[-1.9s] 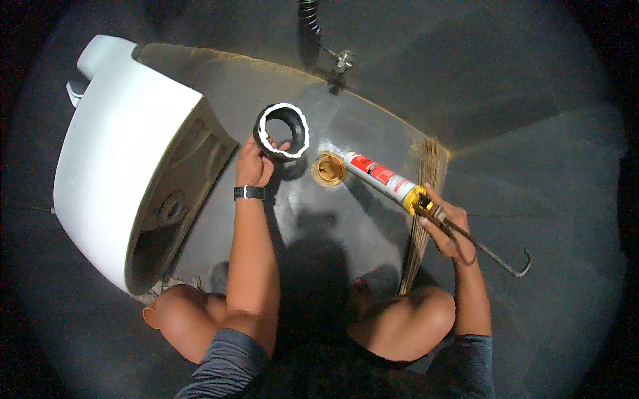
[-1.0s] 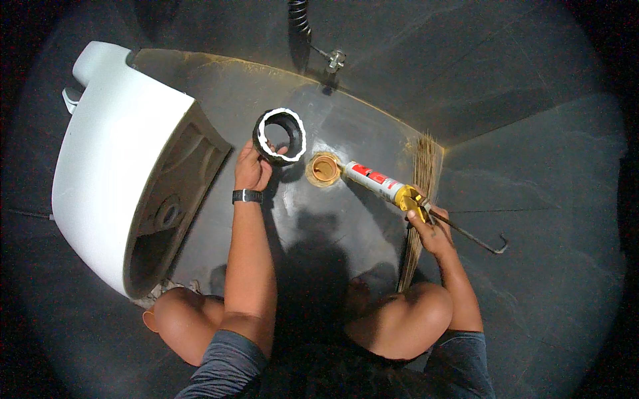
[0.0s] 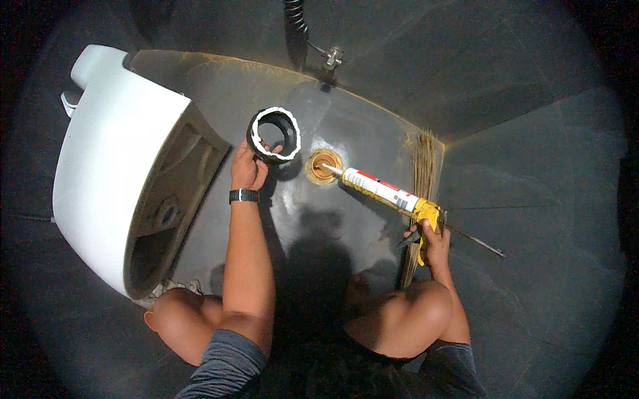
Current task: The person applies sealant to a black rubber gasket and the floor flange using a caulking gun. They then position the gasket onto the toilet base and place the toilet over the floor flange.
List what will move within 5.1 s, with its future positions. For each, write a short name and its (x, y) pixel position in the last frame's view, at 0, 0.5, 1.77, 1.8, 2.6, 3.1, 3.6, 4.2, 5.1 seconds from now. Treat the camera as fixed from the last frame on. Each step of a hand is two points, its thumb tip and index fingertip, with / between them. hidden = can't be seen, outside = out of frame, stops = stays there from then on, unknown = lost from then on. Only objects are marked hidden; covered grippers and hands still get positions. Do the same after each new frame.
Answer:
black rubber gasket ring with white sealant: (274, 136) (274, 133) (276, 129) (276, 128) (282, 126) (285, 124) (288, 122) (288, 120) (291, 117)
yellow caulking gun with sealant tube: (402, 201) (400, 206) (431, 192) (432, 192) (397, 172) (404, 167) (400, 162) (363, 179) (359, 194)
left hand: (255, 141)/(257, 137) (256, 141)/(258, 135) (258, 134)/(261, 130) (257, 134)/(261, 131) (264, 131)/(267, 128) (264, 129)/(271, 122) (265, 127)/(273, 119) (268, 125)/(273, 118) (269, 119)/(277, 117)
right hand: (425, 220)/(418, 220) (429, 221)/(418, 226) (482, 229)/(461, 199) (479, 227)/(460, 197) (425, 201)/(417, 187) (428, 192)/(421, 181) (422, 191)/(416, 178) (403, 212)/(373, 184) (391, 225)/(360, 207)

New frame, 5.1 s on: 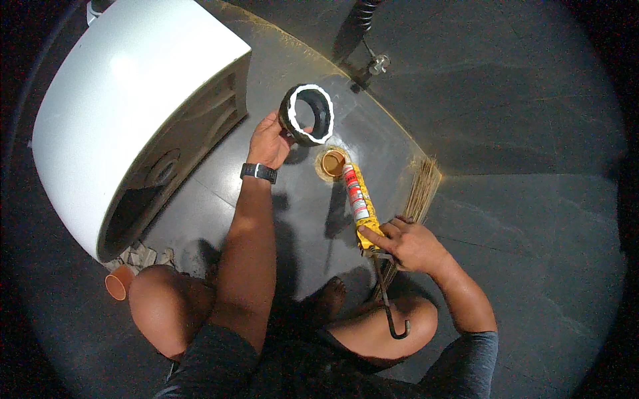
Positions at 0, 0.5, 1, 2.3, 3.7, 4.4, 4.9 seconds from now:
black rubber gasket ring with white sealant: (307, 115) (307, 112) (309, 111) (312, 107) (295, 100) (239, 68) (181, 42)
yellow caulking gun with sealant tube: (363, 213) (366, 213) (370, 211) (381, 205) (391, 197) outside (415, 390)
right hand: (390, 250)/(364, 227) (393, 253)/(368, 226) (396, 254)/(374, 224) (403, 251)/(394, 220) (391, 237)/(390, 229) (331, 392)/(353, 371) outside/(391, 388)

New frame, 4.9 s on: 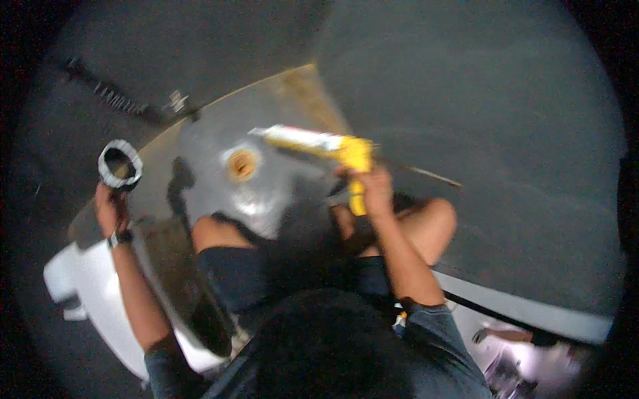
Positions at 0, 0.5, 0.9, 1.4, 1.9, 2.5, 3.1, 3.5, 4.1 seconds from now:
black rubber gasket ring with white sealant: (121, 166) (126, 176) (128, 178) (119, 178) (115, 182) (120, 173) (120, 170) (120, 168) (120, 164)
yellow caulking gun with sealant tube: (329, 146) (322, 144) (312, 132) (319, 135) (320, 133) (319, 122) stops
left hand: (109, 179)/(112, 169) (116, 192)/(116, 183) (118, 193)/(115, 177) (112, 195)/(112, 188) (106, 200)/(106, 192) (110, 191)/(108, 181) (110, 187)/(108, 177) (109, 184)/(109, 174) (110, 179)/(108, 171)
right hand: (359, 171)/(355, 162) (360, 156)/(347, 151) (344, 155)/(333, 148) (345, 156)/(334, 149) (343, 151)/(333, 155) (300, 152)/(310, 145) (255, 163)/(256, 144) stops

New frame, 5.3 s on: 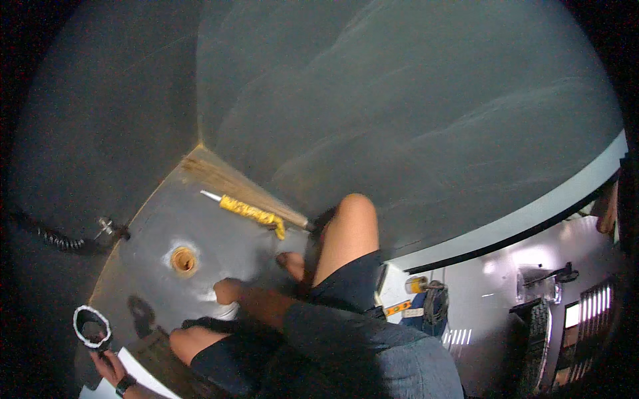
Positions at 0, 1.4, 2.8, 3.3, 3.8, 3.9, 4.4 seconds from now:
black rubber gasket ring with white sealant: (92, 327) (95, 334) (150, 262) (181, 262) (186, 264) stops
left hand: (102, 350)/(92, 342) (98, 352)/(89, 341) (140, 276)/(142, 275) (176, 271)/(177, 269) stops
right hand: (225, 302)/(224, 298) (218, 281)/(205, 262) (247, 288)/(245, 276) (291, 297)/(283, 288) (293, 304)/(283, 294) (294, 305)/(285, 295) (280, 303)/(265, 292)

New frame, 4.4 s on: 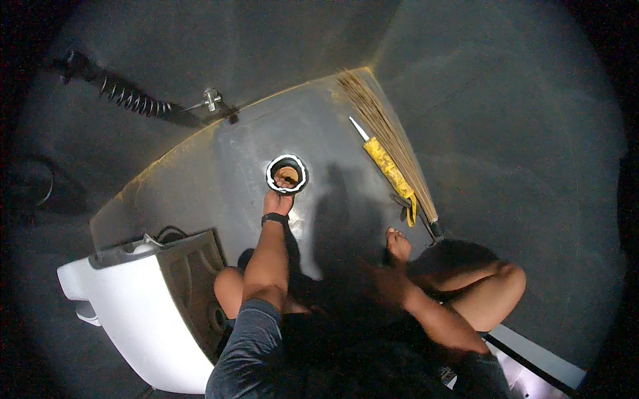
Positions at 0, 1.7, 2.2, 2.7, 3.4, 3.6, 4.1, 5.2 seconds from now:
black rubber gasket ring with white sealant: (287, 175) hidden (247, 181) (225, 200) (255, 215) (254, 218) (258, 212) (253, 207)
left hand: (274, 179)/(275, 179) (246, 191)/(245, 188) (260, 192)/(254, 187) (229, 214)/(227, 208) (237, 221)/(246, 220) (236, 220)/(245, 219) (244, 215)/(249, 216) (250, 217)/(251, 212)
right hand: (365, 282)/(359, 261) (404, 269)/(406, 258) (401, 266)/(399, 256) (315, 268)/(294, 228) (372, 268)/(364, 242) (356, 279)/(342, 257) (357, 276)/(347, 253) (346, 266)/(348, 260)

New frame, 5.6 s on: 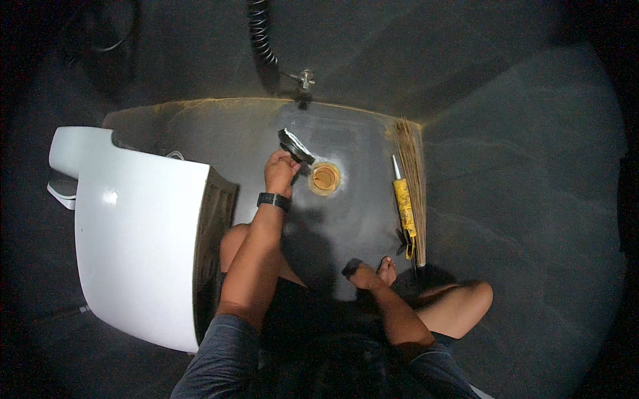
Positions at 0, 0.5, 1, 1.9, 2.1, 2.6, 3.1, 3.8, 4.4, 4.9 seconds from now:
black rubber gasket ring with white sealant: (297, 147) (282, 151) (295, 153) (294, 142) (296, 138) (310, 135) (297, 142) (292, 150) (272, 150) (270, 149)
left hand: (288, 154)/(288, 151) (276, 159)/(278, 155) (286, 162)/(290, 159) (284, 149)/(287, 145) (283, 148)/(287, 141) (294, 152)/(298, 138) (282, 147)/(286, 147) (282, 151)/(288, 151) (270, 152)/(272, 151) (269, 152)/(271, 150)
right hand: (349, 278)/(351, 276) (336, 277)/(337, 270) (334, 226)/(337, 211) (459, 204)/(453, 169) (474, 207)/(471, 164) (337, 194)/(335, 179) (305, 205)/(312, 159) (303, 211)/(309, 166) (338, 264)/(339, 255) (319, 255)/(318, 242)

